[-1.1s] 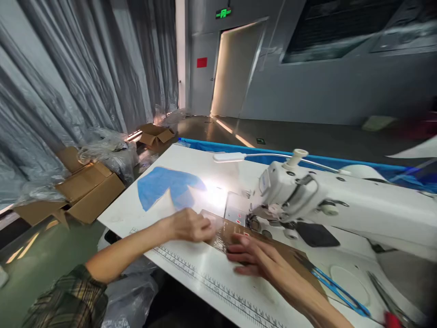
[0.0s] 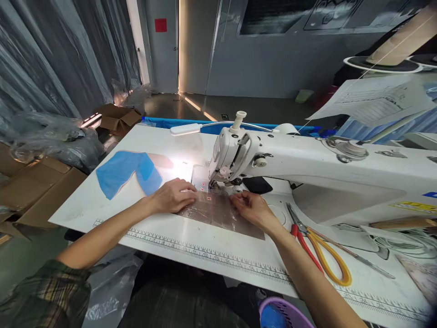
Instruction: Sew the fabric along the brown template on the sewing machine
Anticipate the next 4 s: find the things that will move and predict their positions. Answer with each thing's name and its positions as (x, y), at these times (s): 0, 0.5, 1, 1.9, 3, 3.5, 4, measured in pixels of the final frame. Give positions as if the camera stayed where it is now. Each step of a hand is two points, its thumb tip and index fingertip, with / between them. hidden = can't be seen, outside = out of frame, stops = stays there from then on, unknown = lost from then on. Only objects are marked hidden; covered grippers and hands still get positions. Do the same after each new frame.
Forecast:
sheer pale pink fabric piece: (213, 206) (218, 210) (196, 198) (189, 201) (191, 202) (190, 201) (197, 203)
left hand: (193, 200)/(197, 197) (200, 222)/(205, 207) (191, 204)/(190, 182) (183, 193)/(180, 176) (183, 191)/(179, 175) (183, 189)/(178, 174) (204, 197)/(207, 193)
right hand: (230, 196)/(231, 202) (233, 211)/(234, 207) (209, 206)/(203, 200) (213, 210)/(203, 199) (216, 209)/(205, 201) (217, 215)/(204, 209) (217, 213)/(205, 209)

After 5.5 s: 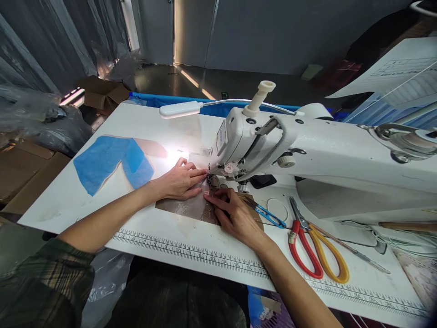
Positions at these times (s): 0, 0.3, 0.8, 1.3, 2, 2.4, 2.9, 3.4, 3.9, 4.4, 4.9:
sheer pale pink fabric piece: (191, 196) (192, 195) (196, 196) (196, 196) (207, 196) (206, 198) (200, 198) (199, 200) (198, 200) (198, 195) (199, 193)
left hand: (201, 188)/(206, 177) (202, 188)/(205, 177) (200, 202)/(202, 196) (203, 197)/(202, 186) (202, 196)/(199, 192) (197, 207)/(194, 209) (201, 208)/(201, 208) (198, 213)/(196, 212) (192, 222)/(193, 216) (192, 223)/(191, 217) (194, 219)/(199, 209)
right hand: (216, 206)/(203, 196) (217, 206)/(203, 197) (216, 206)/(204, 195) (215, 205)/(204, 191) (227, 195)/(218, 190) (225, 192)/(215, 190) (218, 199)/(206, 188) (216, 201)/(205, 189) stops

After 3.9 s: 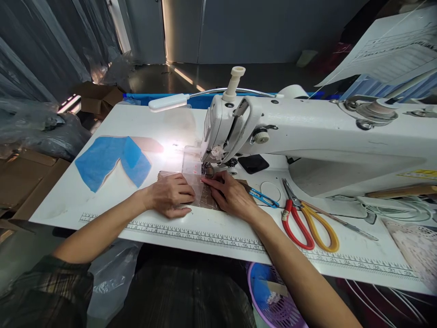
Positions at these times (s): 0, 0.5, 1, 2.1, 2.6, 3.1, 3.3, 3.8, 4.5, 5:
sheer pale pink fabric piece: (195, 189) (195, 184) (196, 182) (192, 166) (190, 161) (190, 159) (189, 157) (187, 139) (187, 133) hidden
left hand: (190, 209)/(191, 203) (190, 209)/(188, 204) (192, 206)/(196, 197) (196, 194)/(198, 180) (198, 191)/(200, 175) (199, 190)/(198, 172) (199, 189)/(199, 170) (198, 146)/(192, 149) (198, 150)/(200, 139) (130, 145)/(127, 136)
right hand: (212, 189)/(201, 179) (211, 190)/(201, 181) (211, 189)/(202, 179) (211, 188)/(202, 178) (219, 181)/(209, 177) unknown

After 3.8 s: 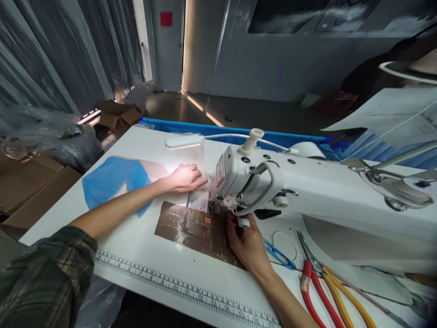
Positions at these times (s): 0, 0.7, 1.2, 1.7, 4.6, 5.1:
blue V-shaped fabric piece: (117, 175) (117, 175) (123, 176) (120, 181) outside hidden
left hand: (205, 180)/(198, 180) (205, 183)/(208, 171) (138, 170)/(137, 159) (123, 171)/(121, 177) (212, 316)/(230, 303) outside/(230, 297)
right hand: (230, 221)/(226, 218) (229, 219)/(223, 211) (224, 217)/(221, 207) (224, 218)/(220, 209) unknown

